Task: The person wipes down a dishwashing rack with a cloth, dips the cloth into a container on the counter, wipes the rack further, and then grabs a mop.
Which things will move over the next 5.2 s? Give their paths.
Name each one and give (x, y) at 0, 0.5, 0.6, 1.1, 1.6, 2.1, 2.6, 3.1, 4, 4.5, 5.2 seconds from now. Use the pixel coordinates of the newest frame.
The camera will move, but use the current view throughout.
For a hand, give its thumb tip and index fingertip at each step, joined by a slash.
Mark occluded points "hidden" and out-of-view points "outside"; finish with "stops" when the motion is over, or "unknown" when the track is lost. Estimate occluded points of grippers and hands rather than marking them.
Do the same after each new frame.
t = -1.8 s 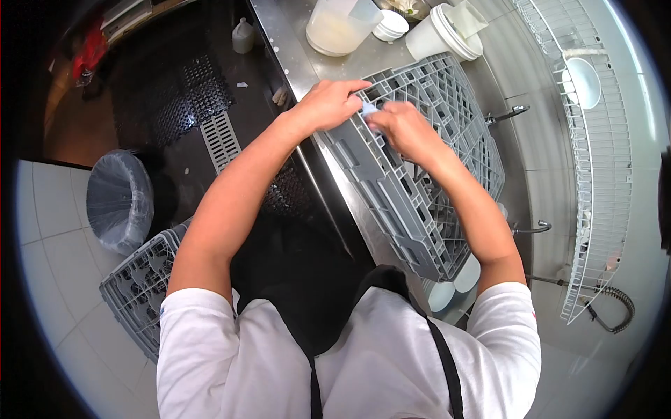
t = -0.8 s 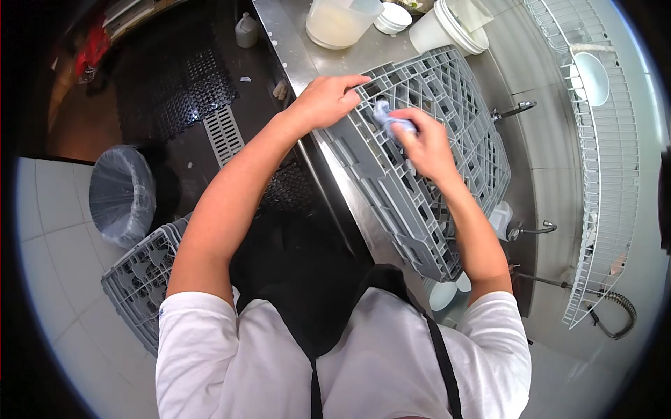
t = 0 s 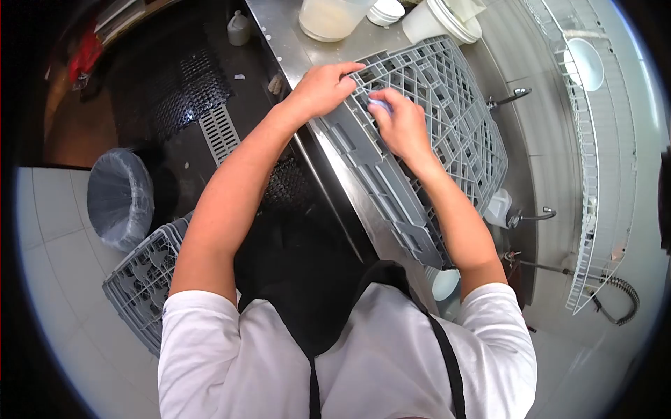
gray plastic dishwashing rack: (419, 149) (418, 148) (415, 147) (414, 146) (412, 145) (427, 141) (430, 144) (434, 139) (439, 149) (454, 150) (433, 148)
light blue cloth: (380, 105) (363, 95) (369, 107) (385, 130) (396, 144) (414, 170) (454, 153) (469, 131) (471, 167) (475, 182) (458, 187)
left hand: (347, 83)/(359, 68) (346, 82)/(357, 68) (347, 81)/(358, 67) (347, 84)/(357, 69) (340, 87)/(352, 73) (335, 88)/(347, 71) (412, 114)/(420, 85) (415, 150)/(417, 102) (411, 141)/(406, 103) (462, 147)/(474, 116) (461, 143)/(456, 116)
right hand: (370, 105)/(373, 97) (370, 125)/(356, 113) (379, 134)/(366, 125) (393, 158)/(382, 152) (394, 169)/(383, 163) (415, 192)/(413, 187) (452, 156)/(453, 150) (465, 129)/(469, 126) (471, 181)/(468, 173) (471, 187)/(472, 181) (458, 187)/(457, 192)

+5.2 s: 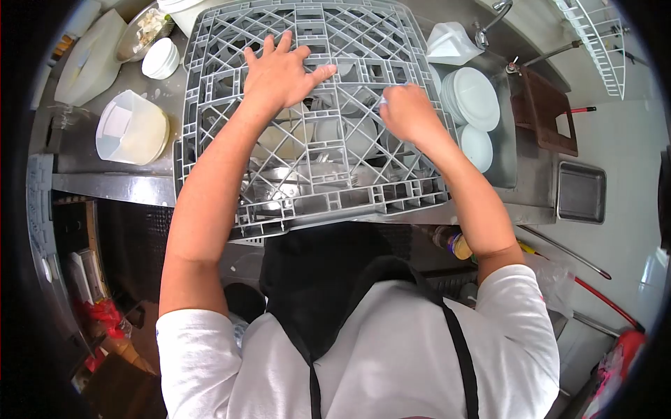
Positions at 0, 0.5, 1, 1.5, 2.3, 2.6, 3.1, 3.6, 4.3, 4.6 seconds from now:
light blue cloth: (384, 103) (409, 95) (375, 83) (376, 84) (394, 104) (390, 116) (365, 120) (370, 132) (362, 142) (484, 116)
right hand: (384, 104)/(389, 107) (406, 79)/(404, 80) (368, 95)/(381, 85) (369, 84)/(376, 86) (394, 108)/(395, 102) (387, 131)/(387, 122) (364, 136)/(367, 134) (358, 140)/(371, 128) (355, 176)/(359, 164) (478, 111)/(473, 114)

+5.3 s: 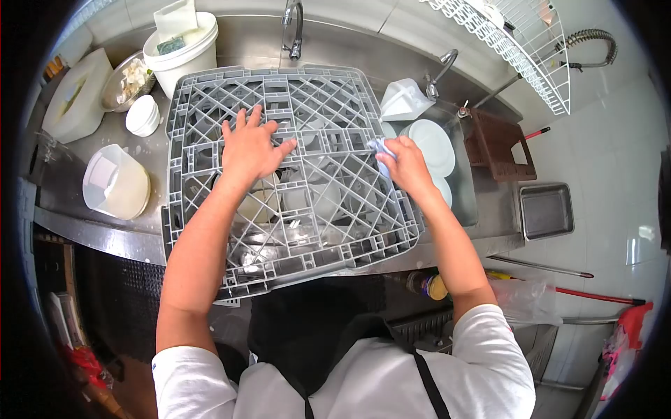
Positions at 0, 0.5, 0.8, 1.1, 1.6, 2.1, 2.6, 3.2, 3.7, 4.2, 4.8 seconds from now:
light blue cloth: (382, 153) (381, 162) (389, 159) (383, 151) (390, 174) (378, 157) (381, 166) (385, 144) (405, 137) (376, 118) (374, 118)
right hand: (379, 156)/(382, 147) (380, 155)/(380, 146) (381, 152)/(389, 146) (382, 148)/(385, 144) (383, 168)/(384, 168) (378, 158)/(378, 155) (384, 164)/(384, 162) (391, 150)/(386, 140) (406, 132)/(410, 132) (375, 123)/(380, 106) (376, 123)/(377, 115)

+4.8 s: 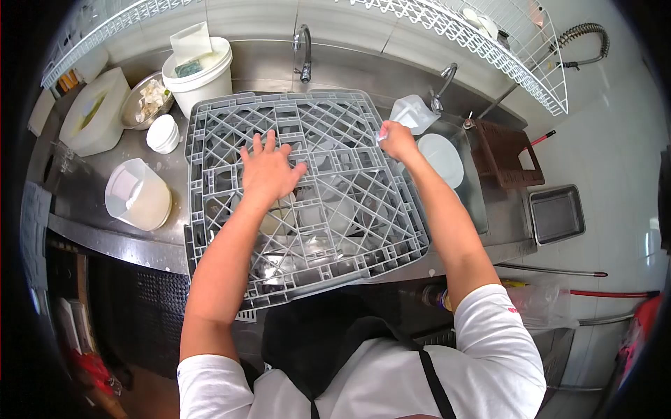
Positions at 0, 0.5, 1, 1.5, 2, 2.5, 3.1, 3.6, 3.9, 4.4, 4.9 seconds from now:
light blue cloth: (381, 136) (392, 104) (363, 123) (366, 120) (353, 110) (352, 109) (360, 103) (365, 101) (361, 102) (354, 105) (346, 107)
right hand: (383, 141)/(383, 134) (389, 101)/(396, 98) (365, 122)/(361, 122) (367, 120)/(364, 116) (356, 108)/(356, 107) (351, 112)/(356, 104) (356, 102)/(365, 95) (361, 101)/(368, 85) (362, 118)/(346, 101) (359, 122)/(346, 104) (342, 107)/(342, 99)

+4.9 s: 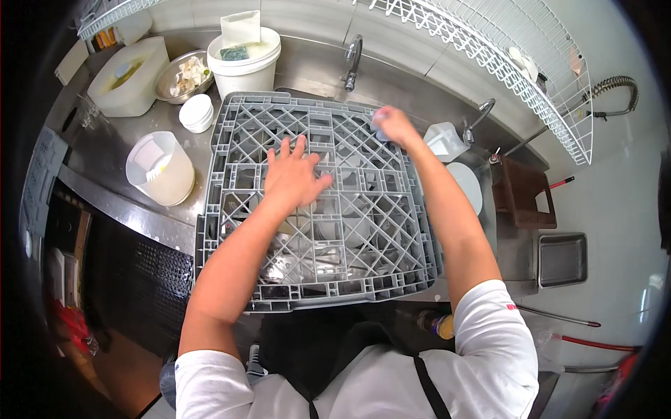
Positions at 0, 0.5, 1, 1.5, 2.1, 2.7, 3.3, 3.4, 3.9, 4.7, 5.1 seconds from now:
light blue cloth: (380, 126) (373, 120) (349, 108) (346, 106) (318, 104) (327, 104) (332, 106) (332, 106) (331, 105) (352, 130) (362, 132)
right hand: (375, 124)/(377, 116) (370, 127)/(375, 115) (347, 111)/(348, 105) (349, 113)/(349, 103) (322, 106)/(319, 102) (333, 109)/(338, 103) (340, 109)/(339, 105) (342, 107)/(343, 103) (337, 109)/(339, 106) (391, 152)/(422, 151) (392, 159)/(420, 152)

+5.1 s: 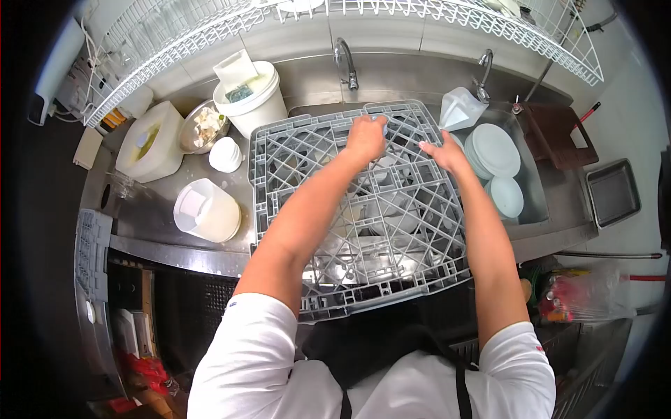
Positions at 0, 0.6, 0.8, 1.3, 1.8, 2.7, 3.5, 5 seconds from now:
light blue cloth: (381, 127) (324, 113) (332, 113) (316, 101) (331, 113) (319, 119) (312, 124) (273, 135)
left hand: (382, 138)/(380, 118) (324, 113)/(322, 104) (331, 120)/(332, 111) (322, 97)/(310, 95) (329, 122)/(330, 110) (318, 122)/(318, 113) (307, 129)/(310, 122) (266, 137)/(271, 129)

